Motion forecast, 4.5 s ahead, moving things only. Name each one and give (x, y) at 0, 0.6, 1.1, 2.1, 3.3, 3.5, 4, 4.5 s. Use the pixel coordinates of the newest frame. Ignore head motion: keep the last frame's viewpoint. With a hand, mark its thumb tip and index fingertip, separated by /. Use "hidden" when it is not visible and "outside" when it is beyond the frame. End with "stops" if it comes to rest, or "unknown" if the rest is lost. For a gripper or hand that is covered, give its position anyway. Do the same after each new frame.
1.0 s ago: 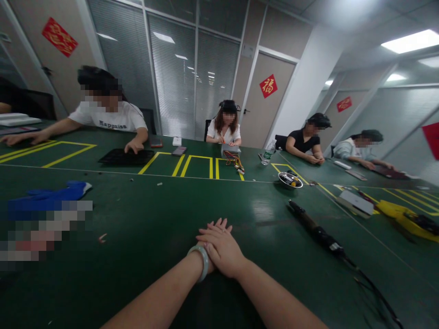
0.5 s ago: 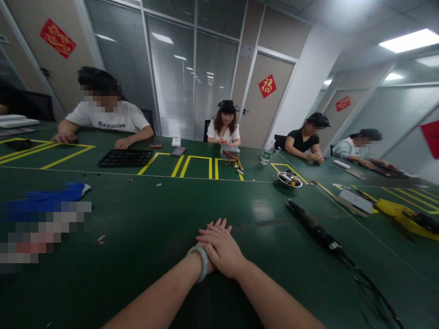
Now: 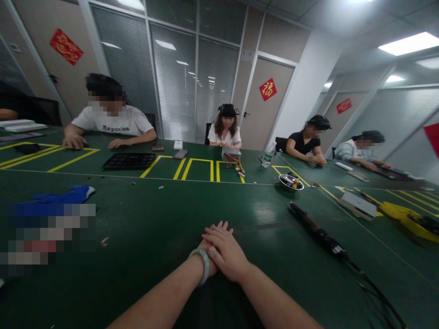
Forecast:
black corded electric screwdriver: (316, 230) (319, 233) (313, 227) (201, 237) stops
left hand: (233, 250)/(237, 230) (234, 251)/(234, 229) (235, 252)/(234, 229) (240, 252)/(240, 230) (234, 247)/(234, 240) stops
right hand: (211, 248)/(204, 235) (335, 251)/(348, 245) (324, 240)/(331, 232) (249, 257)/(250, 235) (256, 244)/(254, 246) (253, 243)/(249, 245) (247, 245)/(246, 245) (245, 248)/(244, 247)

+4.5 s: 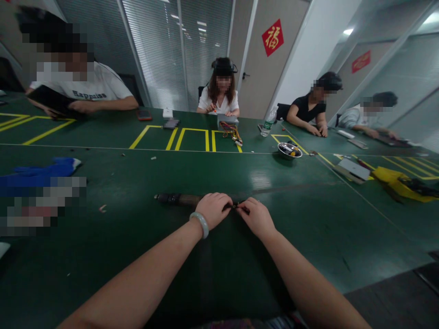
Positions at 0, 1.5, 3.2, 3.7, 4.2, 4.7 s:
black corded electric screwdriver: (196, 200) (195, 201) hidden (305, 194) stops
left hand: (230, 208)/(232, 205) (229, 209)/(231, 206) (231, 218)/(232, 200) (234, 217)/(243, 202) (229, 215)/(235, 198) unknown

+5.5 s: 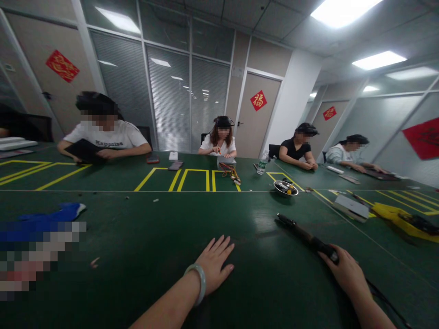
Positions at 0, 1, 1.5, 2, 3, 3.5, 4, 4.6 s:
black corded electric screwdriver: (307, 238) (248, 244) (188, 253) (190, 253) (189, 250) (192, 251) stops
left hand: (234, 266)/(236, 245) (232, 275)/(245, 247) (227, 260)/(238, 242) (229, 263)/(235, 255) (224, 255)/(230, 253) (228, 254)/(230, 252) stops
right hand: (323, 254)/(329, 247) (271, 262)/(270, 250) (226, 264)/(220, 244) (268, 275)/(263, 267) (249, 250)/(247, 255) (246, 251)/(244, 251) (242, 255)/(241, 254) (239, 255)/(238, 253)

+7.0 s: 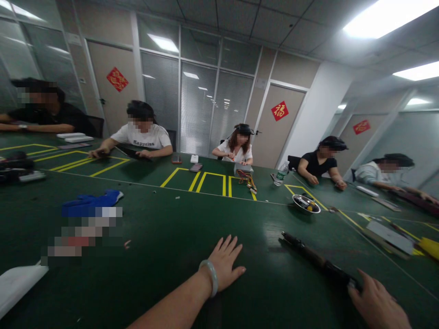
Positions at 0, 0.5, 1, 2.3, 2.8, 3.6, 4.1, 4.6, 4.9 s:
black corded electric screwdriver: (318, 260) (317, 259) (317, 259) (316, 260) (292, 259) (211, 252) stops
left hand: (245, 269)/(244, 246) (234, 268)/(245, 249) (233, 267)/(243, 249) (245, 269)/(243, 246) (252, 277)/(254, 245) (245, 263)/(243, 250) (242, 270)/(242, 258) (243, 267)/(242, 255) (245, 264)/(243, 256)
right hand: (348, 283)/(350, 264) (220, 266)/(212, 254) (222, 268)/(215, 254) (336, 280)/(338, 268) (309, 276)/(309, 265) (250, 275)/(249, 258) (261, 286)/(260, 283) (268, 259)/(267, 260) (261, 262)/(258, 261)

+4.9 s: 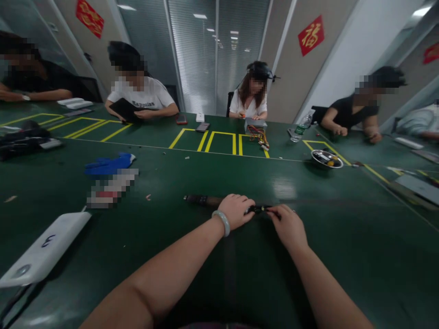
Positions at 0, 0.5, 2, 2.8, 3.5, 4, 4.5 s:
black corded electric screwdriver: (221, 203) (224, 203) (224, 203) (220, 203) (237, 202) (296, 212) (361, 223)
left hand: (256, 214)/(254, 207) (255, 212)/(259, 209) (255, 212)/(258, 210) (254, 212)/(258, 205) (254, 209)/(260, 203) (255, 216)/(252, 197) (255, 216)/(252, 197)
right hand: (272, 212)/(269, 212) (270, 215)/(268, 215) (266, 215)/(267, 216) (264, 211)/(262, 210) (282, 206)/(280, 206) unknown

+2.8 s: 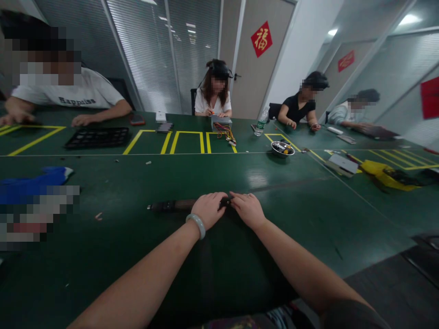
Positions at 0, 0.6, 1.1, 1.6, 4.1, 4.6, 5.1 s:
black corded electric screwdriver: (190, 205) (208, 200) (260, 198) (308, 196) stops
right hand: (234, 203)/(233, 203) (250, 195)/(249, 195) unknown

